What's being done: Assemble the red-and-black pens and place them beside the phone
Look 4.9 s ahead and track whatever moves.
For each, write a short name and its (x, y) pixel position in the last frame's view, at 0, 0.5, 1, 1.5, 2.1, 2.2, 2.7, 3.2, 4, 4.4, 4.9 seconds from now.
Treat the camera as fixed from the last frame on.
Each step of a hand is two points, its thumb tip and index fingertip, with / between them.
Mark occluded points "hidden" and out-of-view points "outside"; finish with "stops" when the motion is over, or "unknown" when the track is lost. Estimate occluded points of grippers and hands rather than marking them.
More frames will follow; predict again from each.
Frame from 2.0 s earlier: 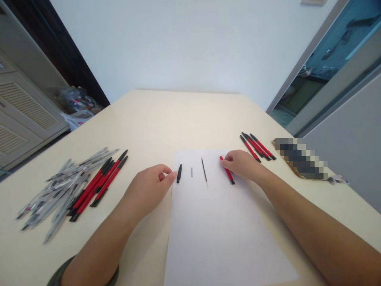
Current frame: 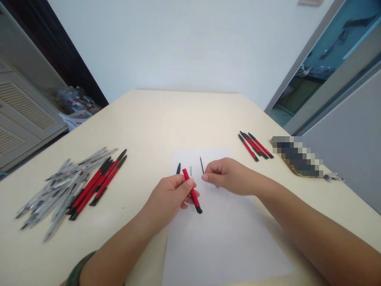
red pen barrel: (192, 191) (196, 199) (196, 200) (198, 195) (197, 195) (198, 195) (199, 196) stops
thin ink refill: (202, 169) (203, 171) (209, 167) (206, 158) (200, 166) (201, 167) stops
small metal spring: (191, 171) (191, 171) (191, 171) (191, 171) (191, 171) (191, 171) (190, 175) (193, 174) (208, 151) (204, 152) (205, 150)
left hand: (196, 179)/(198, 190) (201, 190)/(200, 201) (201, 191)/(199, 202) (205, 193)/(205, 203) (203, 191)/(202, 204) (204, 192)/(203, 205) (204, 195)/(204, 207) stops
right hand: (206, 177)/(213, 185) (203, 166)/(205, 163) (208, 163)/(210, 166) (208, 152)/(214, 151) (214, 143)/(207, 156) (210, 143)/(207, 154) (195, 173)/(194, 174) (198, 172)/(200, 175) (211, 152)/(213, 153) (205, 148)/(210, 150) (207, 148)/(211, 150)

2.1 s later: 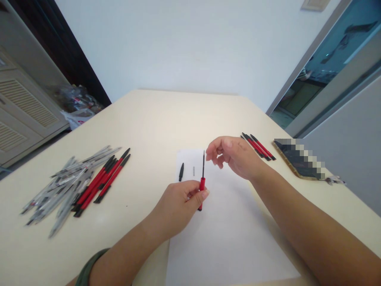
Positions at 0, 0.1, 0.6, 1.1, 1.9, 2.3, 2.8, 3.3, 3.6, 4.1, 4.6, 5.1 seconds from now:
thin ink refill: (204, 165) (204, 167) (206, 170) (207, 169) (207, 168) (206, 169) (206, 168) (206, 168) (206, 168) (204, 171) (207, 174) (205, 172)
small metal spring: (194, 171) (194, 171) (193, 174) (196, 173) (212, 151) (209, 151) (210, 150) (209, 149) (209, 149) (206, 159) (208, 164) (206, 161)
black pen tip section: (182, 172) (182, 172) (182, 172) (182, 172) (182, 172) (182, 172) (182, 172) (182, 172) (182, 172) (182, 172) (182, 172) (190, 163)
right hand: (219, 142)/(211, 155) (214, 143)/(211, 154) (198, 172)/(197, 174) (201, 172)/(203, 175) (215, 151)/(217, 152) (210, 148)/(214, 150) (212, 147)/(216, 149) (210, 147)/(215, 149) (210, 148)/(214, 149) (207, 161)/(208, 160) (192, 166)/(186, 165) (198, 163)/(195, 164)

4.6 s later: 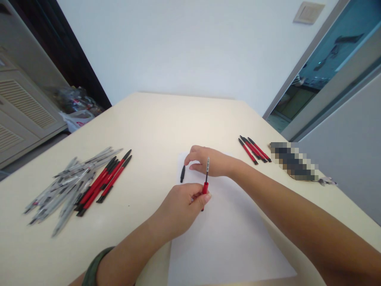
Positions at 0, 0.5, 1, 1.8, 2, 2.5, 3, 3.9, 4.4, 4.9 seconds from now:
red pen barrel: (204, 195) (202, 194) (201, 193) (202, 192) (202, 192) (196, 183) (192, 178) (191, 186) stops
black pen tip section: (183, 173) (190, 164) (224, 140) (220, 144) (219, 148) (208, 159) (205, 158) (203, 159) stops
left hand: (209, 193)/(209, 204) (207, 191)/(206, 203) (207, 190)/(206, 202) (208, 191)/(205, 203) (206, 189)/(204, 204) (201, 181)/(204, 182) (196, 175)/(199, 179) (193, 172)/(199, 185) (198, 176)/(195, 183) (195, 174)/(199, 183)
right hand: (193, 167)/(186, 166) (198, 164)/(195, 165) (231, 128)/(225, 133) (222, 134)/(217, 138) (222, 137)/(217, 141) (208, 150)/(206, 154) (207, 149)/(207, 154) (202, 155)/(205, 159) (198, 157)/(199, 161) (199, 159)/(201, 163)

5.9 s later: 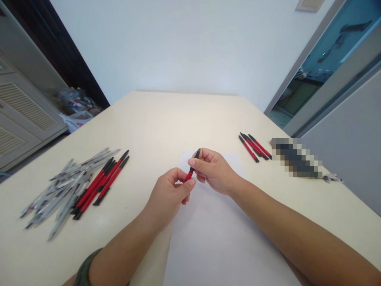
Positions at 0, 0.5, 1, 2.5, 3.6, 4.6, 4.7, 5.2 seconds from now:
red pen barrel: (187, 184) (185, 183) (183, 182) (186, 194) (187, 194) (206, 143) (224, 141) (242, 139)
black pen tip section: (195, 160) (194, 163) (193, 164) (195, 165) (193, 166) (183, 148) (205, 161) (226, 159)
left hand: (195, 179)/(190, 185) (194, 179)/(189, 185) (193, 176)/(190, 182) (194, 178)/(193, 185) (197, 180)/(191, 187) (182, 166)/(189, 170) (192, 175)/(197, 181) (205, 217)/(205, 187)
right hand: (191, 161)/(196, 162) (199, 150)/(191, 159) (197, 152)/(193, 160) (200, 151)/(198, 160) (198, 156)/(198, 159) (214, 142)/(210, 141) (237, 124)/(227, 134) (255, 122)/(241, 130)

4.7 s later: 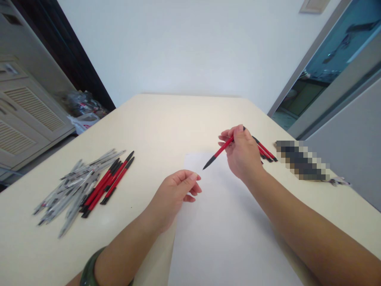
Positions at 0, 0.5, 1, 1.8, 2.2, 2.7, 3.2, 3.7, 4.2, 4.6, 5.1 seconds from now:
red pen barrel: (228, 143) (246, 141) (243, 143) (223, 146) (233, 135) (238, 135) (239, 134) (235, 135) (225, 145) stops
black pen tip section: (210, 162) (230, 160) (228, 162) (201, 149) (218, 154) (220, 153) (219, 153) (218, 154) (204, 151) stops
left hand: (196, 176)/(201, 182) (209, 218)/(209, 188) (218, 231)/(209, 193) (219, 231)/(210, 193) unknown
right hand: (241, 126)/(231, 135) (259, 124)/(244, 131) (258, 124)/(241, 136) (209, 144)/(212, 146) (246, 125)/(226, 140) (259, 122)/(238, 144) (261, 121)/(238, 143) (252, 122)/(231, 142) (216, 137)/(206, 146) (207, 150)/(207, 153) (208, 152)/(207, 155)

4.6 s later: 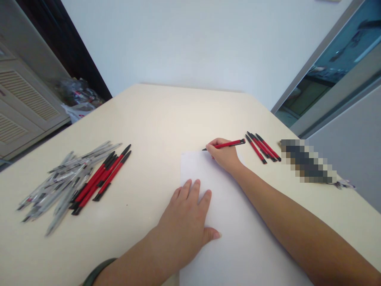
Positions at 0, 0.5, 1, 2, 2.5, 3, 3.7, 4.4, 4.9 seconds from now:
red pen barrel: (229, 144) (228, 144) (228, 144) (251, 126) (229, 131) (240, 139) (250, 145) (257, 143) (255, 143)
black pen tip section: (208, 149) (207, 149) (208, 149) (224, 148) (223, 157) (234, 147) (244, 138) (250, 137) (248, 138)
right hand: (209, 146)/(209, 149) (210, 148)/(210, 151) (209, 149)/(210, 152) (273, 102)/(253, 135) (227, 123)/(222, 126) unknown

